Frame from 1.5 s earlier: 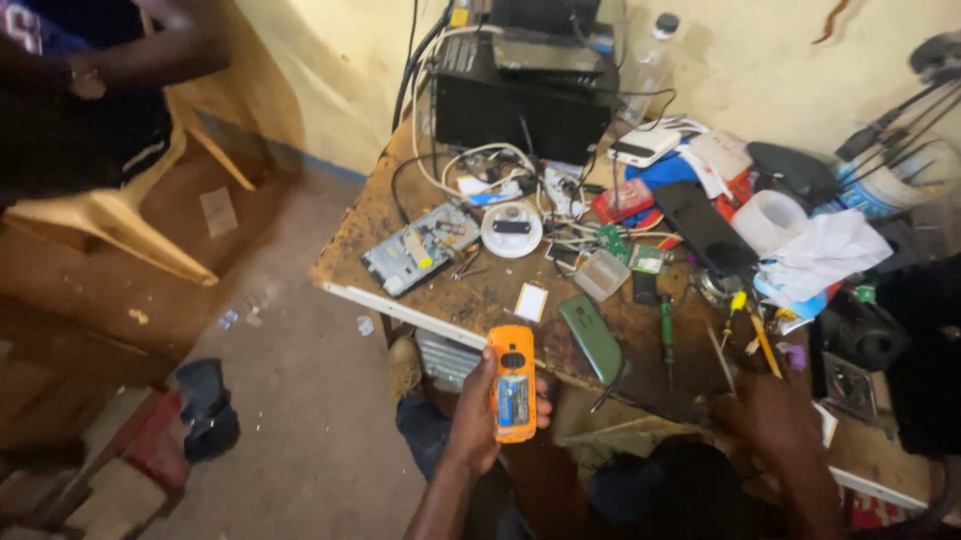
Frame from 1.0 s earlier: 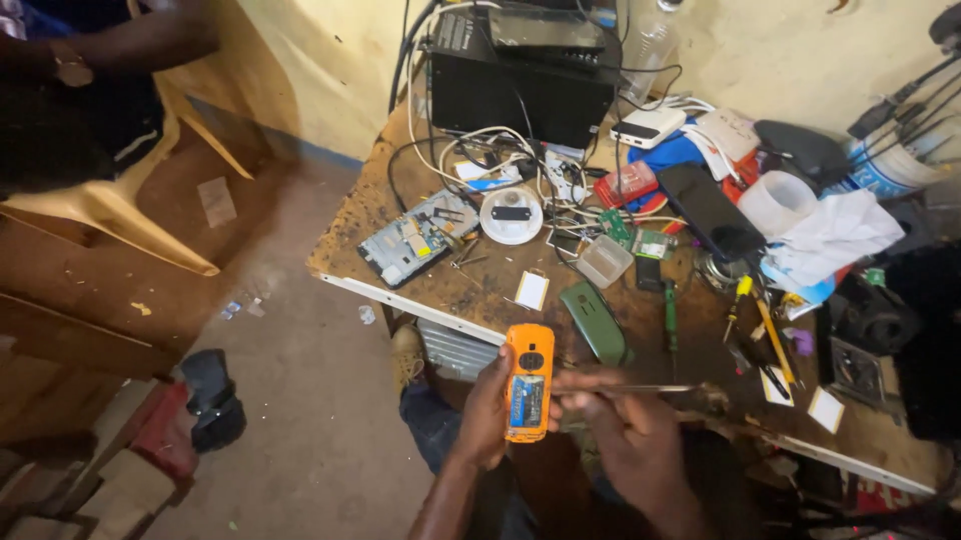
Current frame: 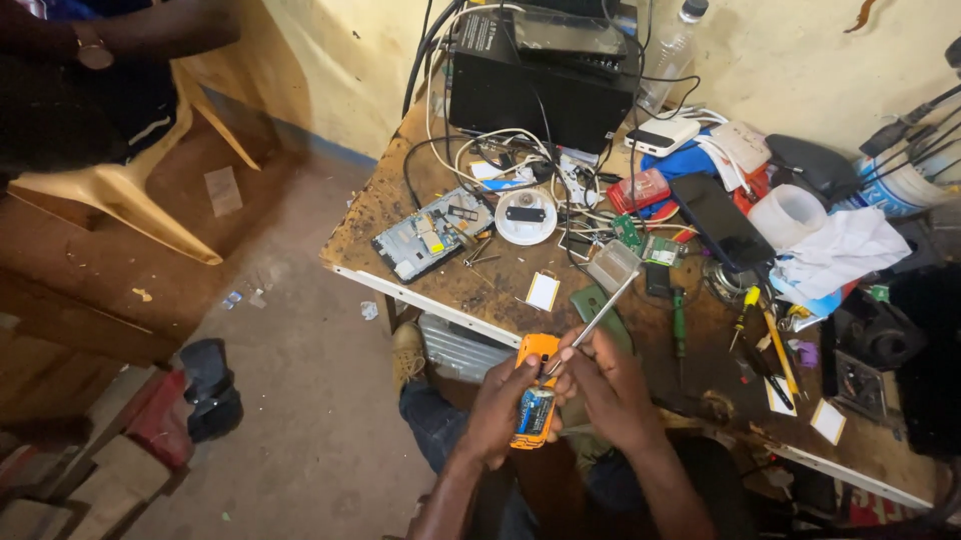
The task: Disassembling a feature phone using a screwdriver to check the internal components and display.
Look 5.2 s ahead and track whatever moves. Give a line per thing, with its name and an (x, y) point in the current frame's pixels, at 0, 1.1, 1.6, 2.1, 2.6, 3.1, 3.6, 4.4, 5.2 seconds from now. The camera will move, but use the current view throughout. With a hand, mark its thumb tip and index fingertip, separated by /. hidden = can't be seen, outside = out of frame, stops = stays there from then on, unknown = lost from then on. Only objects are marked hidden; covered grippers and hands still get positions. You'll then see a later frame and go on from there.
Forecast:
orange and green feature phone: (535, 391) (527, 387) (519, 386) (519, 387) (520, 379) (518, 375) (521, 376) (539, 386) (526, 385)
blue phone battery: (533, 413) (569, 389) (574, 406) (567, 412) (635, 366) (707, 367) stops
thin metal pry tool: (595, 321) (607, 345) (586, 352) (595, 354) (690, 332) (718, 330) (717, 339) (716, 353) (716, 353)
black phone battery with green stripe: (658, 279) (658, 279) (658, 279) (658, 279) (658, 279) (658, 279) (617, 321) (539, 401) (527, 401)
left hand: (536, 355)/(562, 366) (492, 362)/(563, 357) (486, 360)/(557, 353) (486, 361)/(558, 353) (490, 356)/(551, 343) (490, 351)/(545, 341) (487, 350)/(547, 352) (518, 352)/(569, 365) (510, 353)/(546, 364)
right hand: (567, 350)/(557, 350) (590, 382)/(576, 368) (568, 387)/(556, 381) (574, 390)/(570, 395) (661, 355)/(653, 357) (725, 354)/(728, 363) (661, 281)/(674, 279) (549, 406)/(542, 385) (537, 400)/(528, 374)

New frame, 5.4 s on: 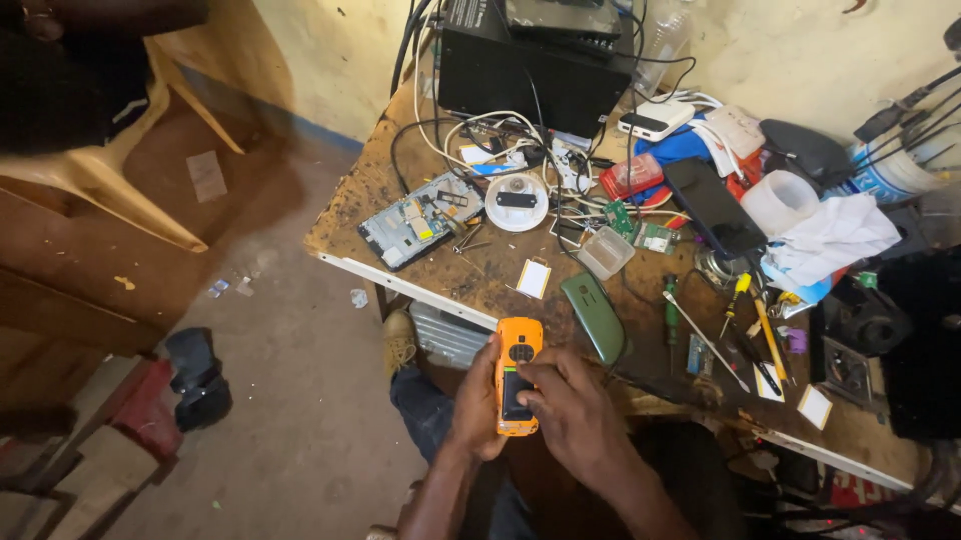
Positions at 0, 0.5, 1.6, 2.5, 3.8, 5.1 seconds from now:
orange and green feature phone: (518, 375) (519, 374) (530, 389) (536, 375) (529, 383) (470, 377)
black charging cable: hidden hidden (634, 189) (634, 189) (634, 189) (580, 268)
left hand: (496, 337)/(538, 350) (499, 339)/(536, 349) (499, 350)/(540, 345) (512, 352)/(526, 372) (498, 350)/(532, 351) (409, 351)/(462, 326)
right hand: (526, 393)/(519, 369) (527, 387)/(522, 382) (545, 412)/(542, 388) (544, 399)/(532, 373) (539, 407)/(526, 403) (540, 461)/(553, 459)

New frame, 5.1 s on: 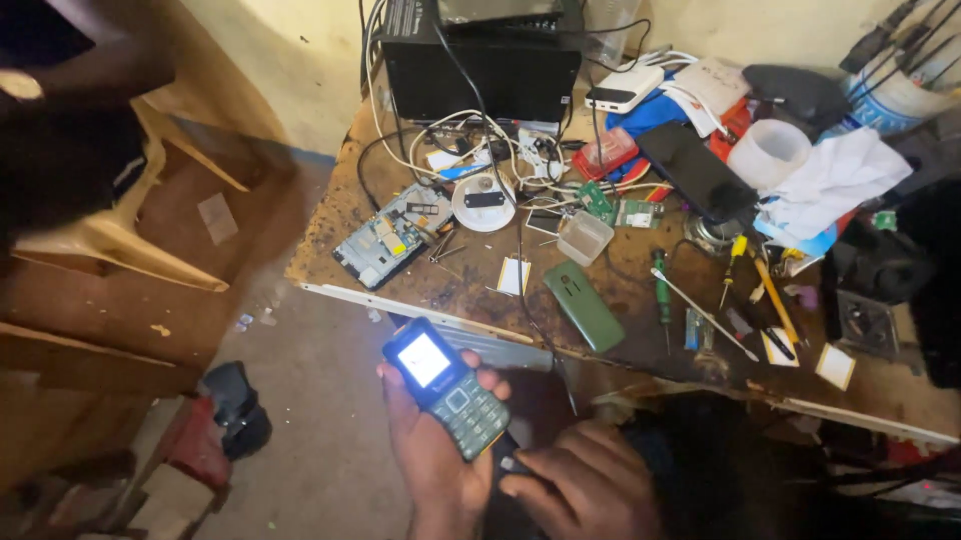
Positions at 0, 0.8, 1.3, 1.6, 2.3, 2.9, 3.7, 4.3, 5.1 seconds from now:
orange and green feature phone: (446, 387) (435, 398) (429, 398) (423, 402) (429, 397) (433, 402) (429, 401) (428, 408) (474, 366)
black charging cable: (521, 270) (554, 269) (545, 269) (542, 267) (538, 264) (500, 262) (528, 266) (526, 270) (540, 272)
left hand: (382, 369)/(433, 337) (361, 386)/(421, 330) (355, 397)/(411, 329) (346, 417)/(411, 333) (355, 411)/(414, 338) (362, 412)/(417, 341) (356, 405)/(417, 333) (356, 441)/(403, 342) (427, 352)/(483, 322)
right hand: (505, 470)/(523, 465) (501, 454)/(506, 458) (503, 457)/(505, 463) (501, 455)/(506, 456) (509, 460)/(513, 452) (517, 460)/(507, 461) (504, 466)/(513, 477) (507, 460)/(516, 470) (506, 386)/(495, 361)

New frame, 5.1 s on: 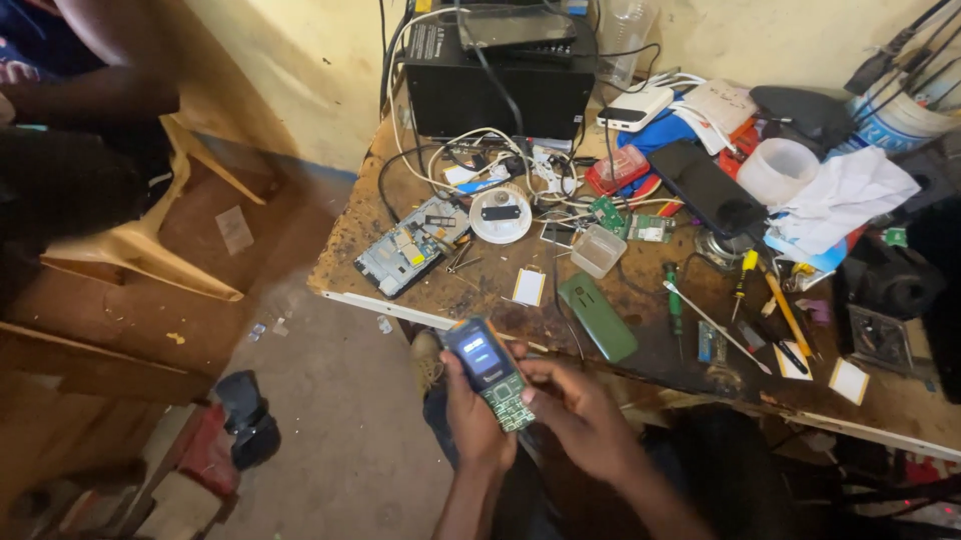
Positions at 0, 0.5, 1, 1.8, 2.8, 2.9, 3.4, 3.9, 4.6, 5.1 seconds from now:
orange and green feature phone: (491, 374) (497, 368) (503, 324) stops
black charging cable: (556, 282) (541, 279) (556, 250) stops
left hand: (444, 359)/(498, 331) (449, 352)/(499, 339) (484, 342)/(495, 313) (482, 341)/(489, 323) (483, 340)/(489, 321) (481, 339)/(487, 319) stops
right hand: (523, 393)/(511, 369) (517, 382)/(498, 379) (523, 335)/(503, 327) (517, 333)/(495, 325) (518, 337)/(497, 328) (518, 336)/(499, 334) (516, 333)/(496, 323) (513, 332)/(491, 321) (515, 333)/(489, 323) (520, 330)/(511, 344)

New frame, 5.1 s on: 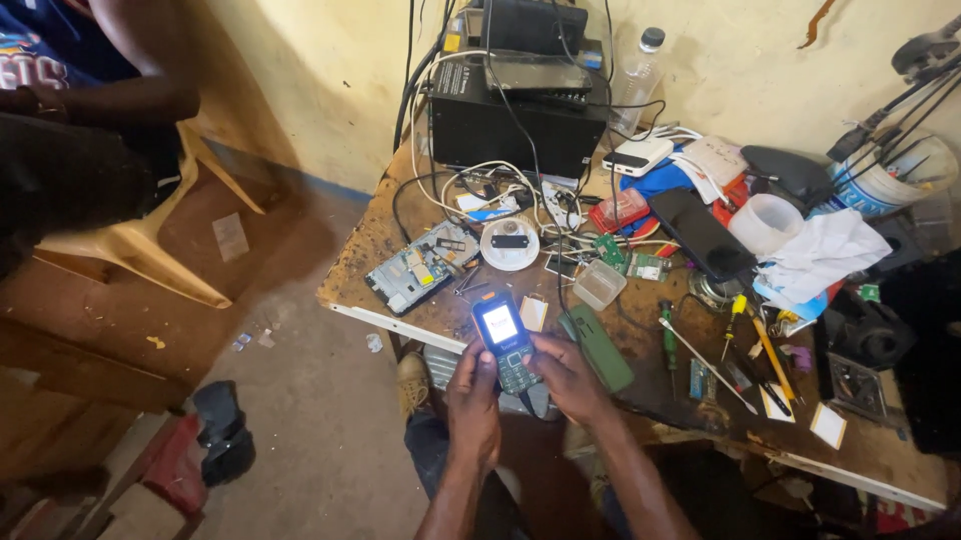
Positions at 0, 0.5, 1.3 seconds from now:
right hand: (525, 352)/(515, 365) (517, 354)/(497, 344) (512, 361)/(499, 347)

